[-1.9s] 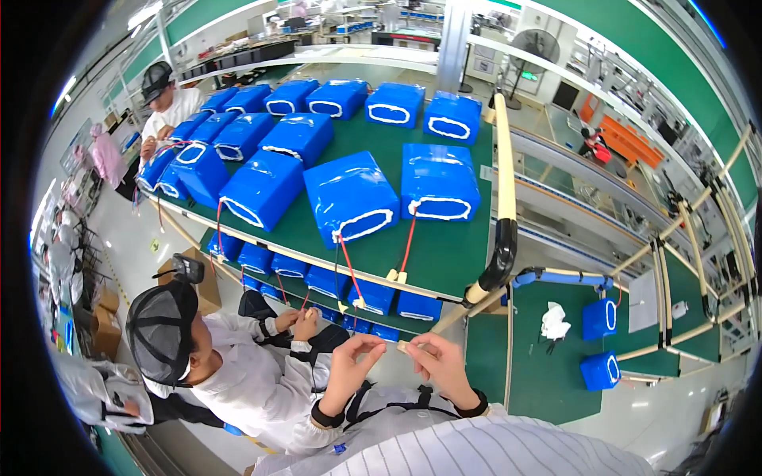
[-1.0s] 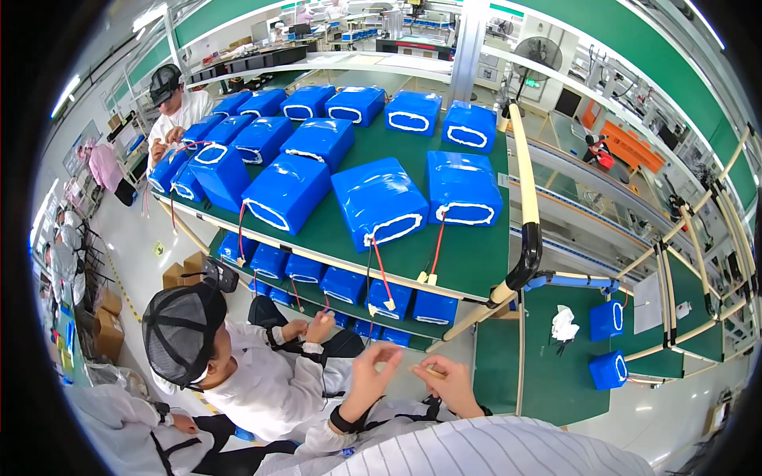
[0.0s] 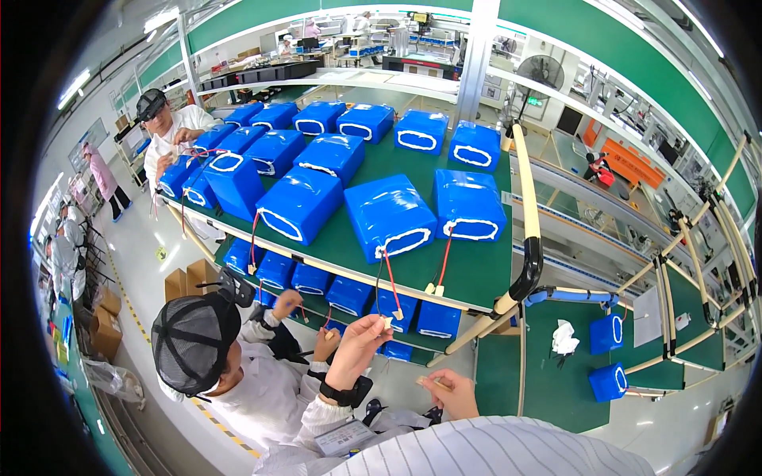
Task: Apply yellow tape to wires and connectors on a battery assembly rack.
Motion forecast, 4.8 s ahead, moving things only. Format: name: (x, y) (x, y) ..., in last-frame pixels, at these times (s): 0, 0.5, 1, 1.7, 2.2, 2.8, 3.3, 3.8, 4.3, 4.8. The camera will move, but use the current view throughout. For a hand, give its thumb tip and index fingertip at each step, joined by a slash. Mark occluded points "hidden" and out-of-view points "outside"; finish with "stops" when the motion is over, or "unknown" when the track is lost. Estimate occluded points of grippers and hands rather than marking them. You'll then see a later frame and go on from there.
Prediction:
roll of yellow tape: (439, 384) (434, 381) (436, 378) (412, 321) (413, 321) (501, 318) (643, 397) (591, 356) (578, 345) (578, 343)
small piece of yellow tape: (387, 321) (388, 321) (387, 324) (386, 322) (386, 326) hidden hidden (369, 316) stops
left hand: (377, 322)/(386, 322) (383, 322)/(389, 321) (381, 322)/(387, 327) (379, 323)/(386, 322) (380, 324)/(385, 323) (358, 309)/(365, 314) (335, 303)/(343, 303) (300, 321)/(310, 318) (294, 334)/(305, 331) (299, 331)/(310, 329)
right hand: (424, 382)/(426, 383) (423, 377)/(427, 378) (421, 377)/(424, 376) (393, 323)/(408, 308) (396, 322)/(410, 306) (499, 331)/(519, 304) (669, 467)/(650, 473) (640, 448)/(612, 454) (636, 441)/(611, 444) (630, 439)/(605, 444)

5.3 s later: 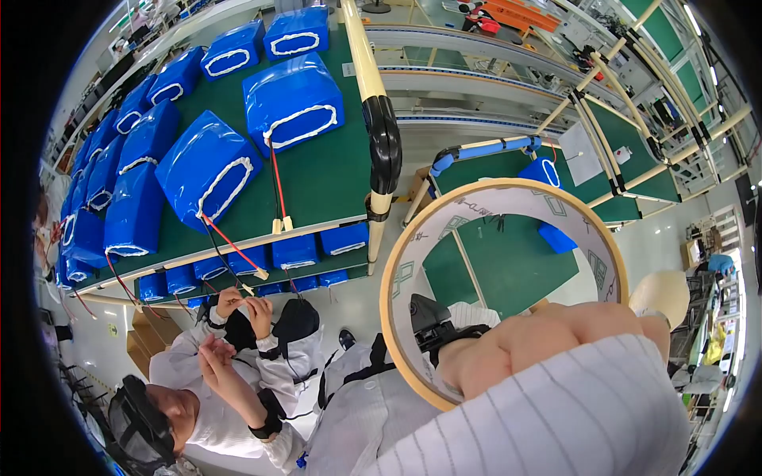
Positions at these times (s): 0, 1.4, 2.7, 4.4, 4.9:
roll of yellow tape: (504, 295) (425, 348) (472, 342) (586, 178) (532, 315)
left hand: (201, 347)/(212, 335) (208, 353)/(221, 341) (216, 329)/(228, 320) (216, 205)/(203, 175) (380, 259)/(382, 248)
right hand: outside (173, 376)/(172, 376) (513, 328)/(488, 319) (585, 180)/(581, 171) (531, 295)/(530, 293)

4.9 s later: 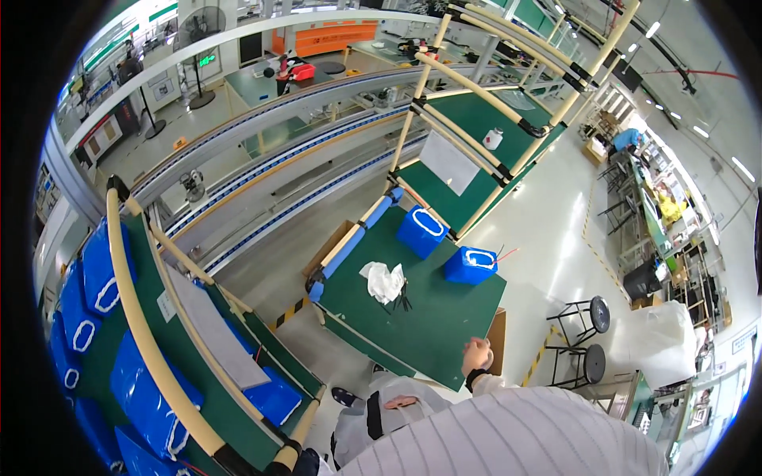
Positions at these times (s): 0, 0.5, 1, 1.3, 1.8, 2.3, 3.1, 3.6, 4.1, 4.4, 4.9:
roll of yellow tape: (486, 357) (500, 354) (493, 340) (493, 323) (487, 302) (482, 299) (471, 294) (475, 293) (475, 294) (490, 264) (413, 254)
small green-topped cart: (417, 303) (411, 300) (408, 294) (409, 282) (406, 256) (400, 250) (400, 237) (400, 236) (399, 234) (399, 223) (399, 223)
left hand: (321, 436)/(315, 423) (353, 365)/(358, 366) (350, 337)/(346, 346) (350, 328)/(349, 336) (355, 292)/(352, 300) (343, 276)/(337, 286) (342, 247)/(333, 260) (346, 249)/(334, 262) (346, 252)/(333, 268) (324, 266)/(325, 281) (279, 290)/(281, 303)
right hand: (474, 341)/(472, 339) (483, 332)/(491, 339) (488, 322)/(481, 330) (488, 303)/(483, 311) (482, 281)/(476, 291) (478, 276)/(473, 286) (471, 270)/(464, 281) (471, 270)/(467, 282) (469, 274)/(469, 283) (471, 254)/(476, 250) (356, 277)/(350, 279)

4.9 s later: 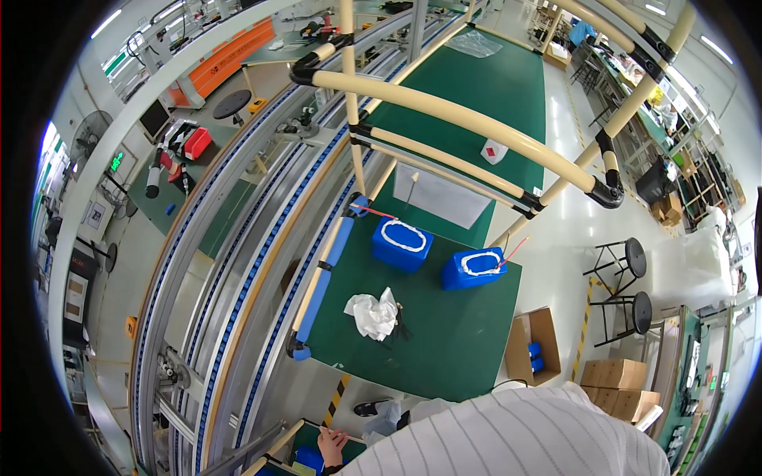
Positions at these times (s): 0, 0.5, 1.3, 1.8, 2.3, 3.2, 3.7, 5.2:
roll of yellow tape: (446, 389) (321, 450) outside outside outside outside outside hidden
left hand: (320, 427)/(328, 430) (294, 460)/(300, 456) outside unknown
right hand: (403, 464)/(396, 461) outside outside outside outside outside outside unknown

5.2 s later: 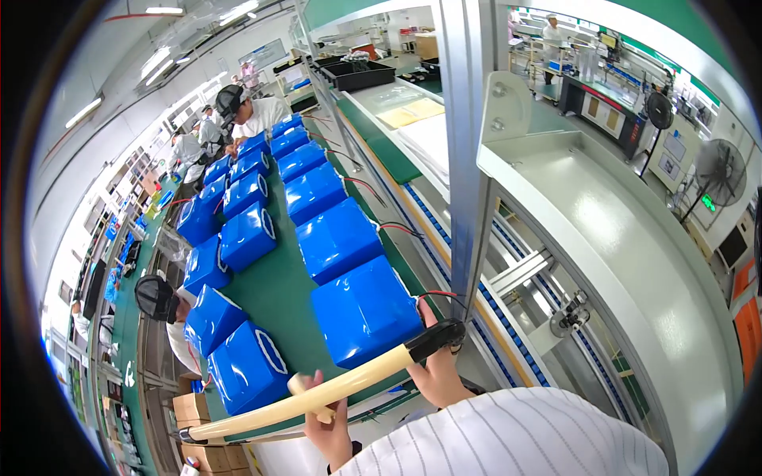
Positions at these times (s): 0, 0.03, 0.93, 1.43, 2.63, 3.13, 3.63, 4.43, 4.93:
roll of yellow tape: (310, 396) (316, 394) (303, 358) (299, 397) (341, 414) (339, 454) (409, 442) (367, 432) (351, 434)
blue battery pack with wires: (366, 312) (366, 312) (357, 319) (357, 321) (343, 331) (340, 337) stops
left hand: (338, 408)/(303, 382) (339, 402)/(309, 378) (320, 361)/(313, 341) (324, 394)/(298, 373) (351, 407)/(326, 388) (370, 441)/(358, 432) (440, 454)/(439, 444) (396, 434)/(391, 428) (370, 433)/(379, 437)
right hand: (402, 356)/(422, 310) (400, 354)/(422, 306) (388, 387)/(407, 340) (482, 340)/(479, 326) (422, 326)/(395, 316) (475, 385)/(476, 377) (425, 458)/(407, 436) (417, 441)/(420, 440) (394, 466)/(405, 467)

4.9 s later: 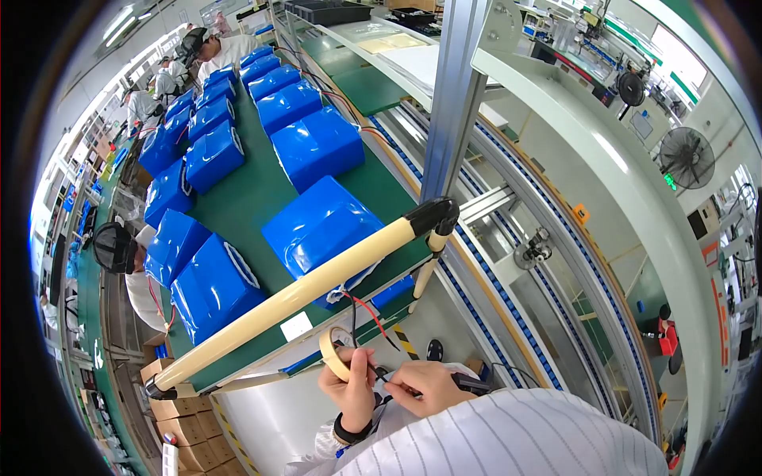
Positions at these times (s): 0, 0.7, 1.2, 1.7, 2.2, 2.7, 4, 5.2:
roll of yellow tape: (336, 353) (331, 357) (331, 361) (354, 387) (463, 360) (470, 342) (397, 299) (414, 316)
left hand: (357, 349)/(366, 354) (349, 351)/(354, 350) (371, 360)/(355, 359) (383, 409)/(363, 374) (359, 359)/(377, 347) (363, 349)/(379, 344) (380, 320)/(380, 303) (395, 325)/(383, 319)
right hand: (386, 388)/(398, 388) (426, 288)/(428, 281) (388, 336)/(385, 320) (369, 411)/(375, 397) (499, 366)/(484, 372) (512, 340)/(489, 350) (405, 311)/(409, 313) (402, 316)/(412, 299)

